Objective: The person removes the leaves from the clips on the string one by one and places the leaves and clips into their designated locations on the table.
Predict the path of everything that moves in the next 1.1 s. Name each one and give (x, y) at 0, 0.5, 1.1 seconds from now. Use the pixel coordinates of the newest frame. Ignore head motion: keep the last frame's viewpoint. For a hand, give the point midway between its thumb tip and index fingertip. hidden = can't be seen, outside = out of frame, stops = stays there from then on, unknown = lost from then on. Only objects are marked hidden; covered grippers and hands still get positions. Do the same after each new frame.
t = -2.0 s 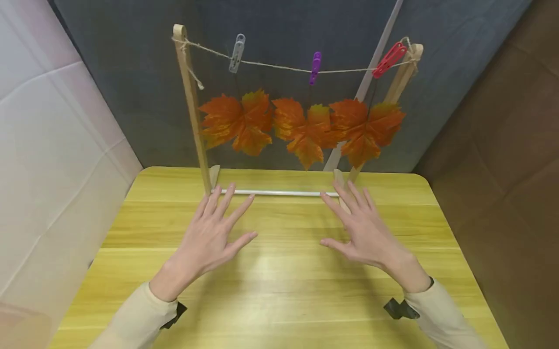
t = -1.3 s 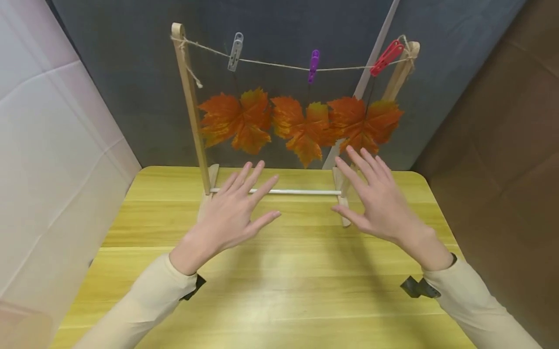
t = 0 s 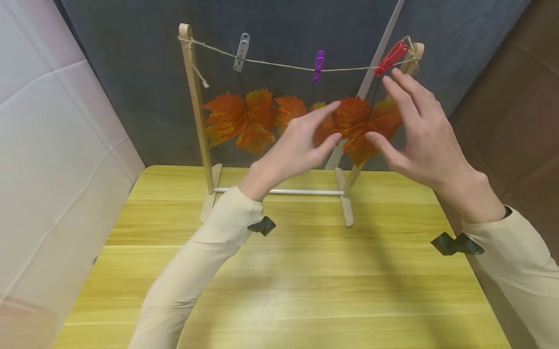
left hand: (327, 121) (339, 103) (348, 99)
right hand: (363, 108) (370, 75) (368, 59)

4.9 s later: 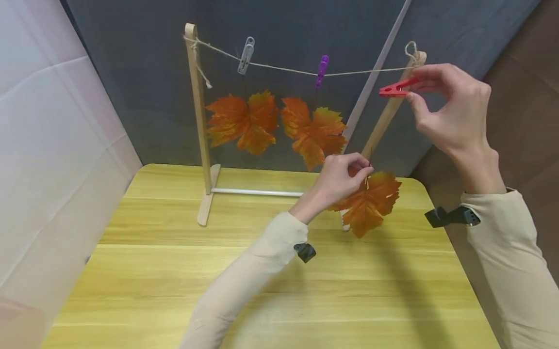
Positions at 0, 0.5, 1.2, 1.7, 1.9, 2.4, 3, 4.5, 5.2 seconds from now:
orange maple leaf: (369, 201) (341, 217) (293, 232) (265, 236) (253, 238) (224, 245) (192, 256) (173, 247) (170, 250)
red clothespin: (396, 89) (382, 122) (381, 155) (380, 175) (376, 181) (371, 196) (369, 214) (368, 229) (367, 230)
left hand: (358, 170) (334, 182) (285, 194) (251, 198) (239, 200) (207, 206) (181, 216) (166, 214) (165, 202)
right hand: (398, 83) (384, 118) (381, 158) (379, 177) (375, 183) (370, 197) (367, 214) (363, 229) (373, 209)

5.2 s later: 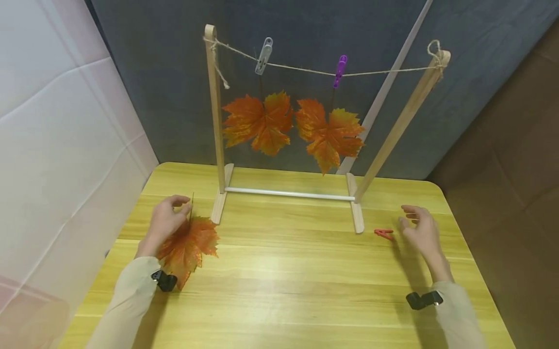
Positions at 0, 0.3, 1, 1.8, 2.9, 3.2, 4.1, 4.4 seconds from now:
left hand: (180, 202) (183, 196) (193, 196) (209, 190) (268, 148) (285, 131) (317, 103) (321, 103)
right hand: (388, 212) (392, 201) (393, 185) (384, 167) (366, 117) (360, 99) (336, 70) (329, 66)

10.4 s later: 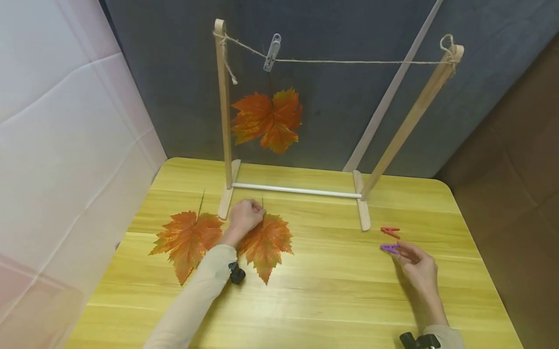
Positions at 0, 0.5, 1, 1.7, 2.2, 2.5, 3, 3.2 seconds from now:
left hand: (252, 210) (250, 207) (245, 195) (231, 175) (226, 149) (228, 130) (228, 113) (235, 106)
right hand: (384, 249) (385, 249) (387, 230) (366, 183) (342, 147) (321, 127) (299, 88) (288, 67)

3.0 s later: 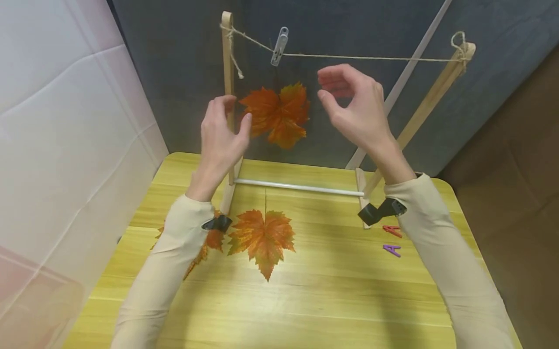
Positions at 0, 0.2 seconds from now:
right hand: (306, 85) (296, 63)

